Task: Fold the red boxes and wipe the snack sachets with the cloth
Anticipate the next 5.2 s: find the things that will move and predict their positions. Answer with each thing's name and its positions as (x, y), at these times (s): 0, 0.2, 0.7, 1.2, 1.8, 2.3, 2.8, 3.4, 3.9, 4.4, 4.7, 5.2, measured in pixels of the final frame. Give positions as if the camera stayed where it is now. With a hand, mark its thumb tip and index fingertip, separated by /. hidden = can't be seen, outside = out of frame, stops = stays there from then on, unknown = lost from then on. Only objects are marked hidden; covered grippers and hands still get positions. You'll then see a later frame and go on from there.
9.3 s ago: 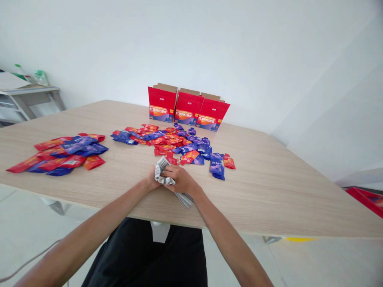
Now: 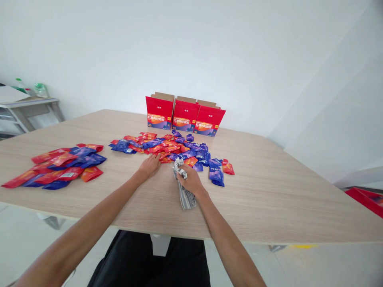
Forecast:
grey striped cloth: (184, 185) (181, 181) (172, 185) (175, 183) (175, 182) (179, 178) (174, 184) (173, 185) (172, 185) (170, 187) (176, 185) (179, 184)
red snack sachet: (161, 156) (162, 163) (163, 171) (163, 180) (162, 179) (166, 178) (162, 181) (161, 180) (162, 179) (163, 179) stops
left hand: (158, 161)/(159, 155) (160, 166)/(165, 168) (163, 169)/(166, 172) (167, 170)/(171, 172) (166, 168)/(172, 170) (166, 169)/(173, 169) (167, 171)/(170, 172) stops
right hand: (178, 173)/(175, 172) (178, 171)/(174, 168) (164, 188)/(161, 184) (168, 182)/(165, 176) (169, 183)/(165, 177) (174, 175)/(172, 167) (166, 182)/(164, 174) (166, 181)/(163, 174) (165, 183)/(161, 176) (162, 188)/(158, 182) (170, 181)/(166, 175) (172, 178)/(168, 174)

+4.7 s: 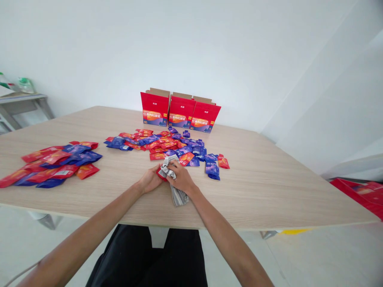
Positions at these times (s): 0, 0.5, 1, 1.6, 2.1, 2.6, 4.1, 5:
grey striped cloth: (174, 179) (176, 179) (176, 177) (173, 176) (175, 175) (173, 176) (179, 177) (180, 173)
red snack sachet: (161, 173) (163, 172) (163, 172) (162, 177) (164, 179) (163, 179) (67, 147) (67, 147)
right hand: (167, 176)/(163, 170) (169, 173)/(165, 169) (170, 170)/(168, 169) (167, 177)/(163, 171) (169, 173)/(166, 166) (167, 174)/(163, 168) (175, 165)/(173, 163) (178, 163)/(176, 160)

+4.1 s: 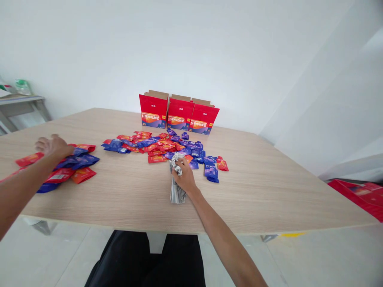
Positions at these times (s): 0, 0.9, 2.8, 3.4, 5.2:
grey striped cloth: (177, 180) (179, 177) (164, 188) (180, 175) (165, 186)
red snack sachet: (157, 159) (159, 161) hidden (162, 170) (166, 161)
right hand: (174, 169)/(171, 166) (176, 166)/(174, 163) (158, 190)/(153, 183) (177, 168)/(175, 167) (160, 189)/(155, 183)

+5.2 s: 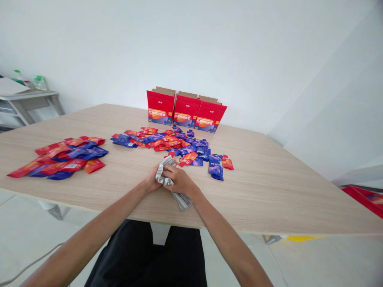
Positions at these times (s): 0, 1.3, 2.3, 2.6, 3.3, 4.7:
grey striped cloth: (170, 180) (179, 179) (187, 168) (187, 169) (173, 180) (175, 177)
red snack sachet: (171, 156) (76, 140) (76, 144) stops
blue snack sachet: (174, 152) (174, 152) (172, 153) (167, 154) hidden (163, 171)
left hand: (167, 164)/(170, 166) (90, 131)/(78, 134) (178, 159)/(175, 156) (167, 160)/(166, 154) (168, 164)/(168, 165) (169, 164)/(170, 164)
right hand: (164, 183)/(160, 177) (172, 174)/(169, 170) (188, 158)/(186, 156) (186, 159)/(185, 156) (168, 183)/(163, 179) (168, 175)/(165, 169)

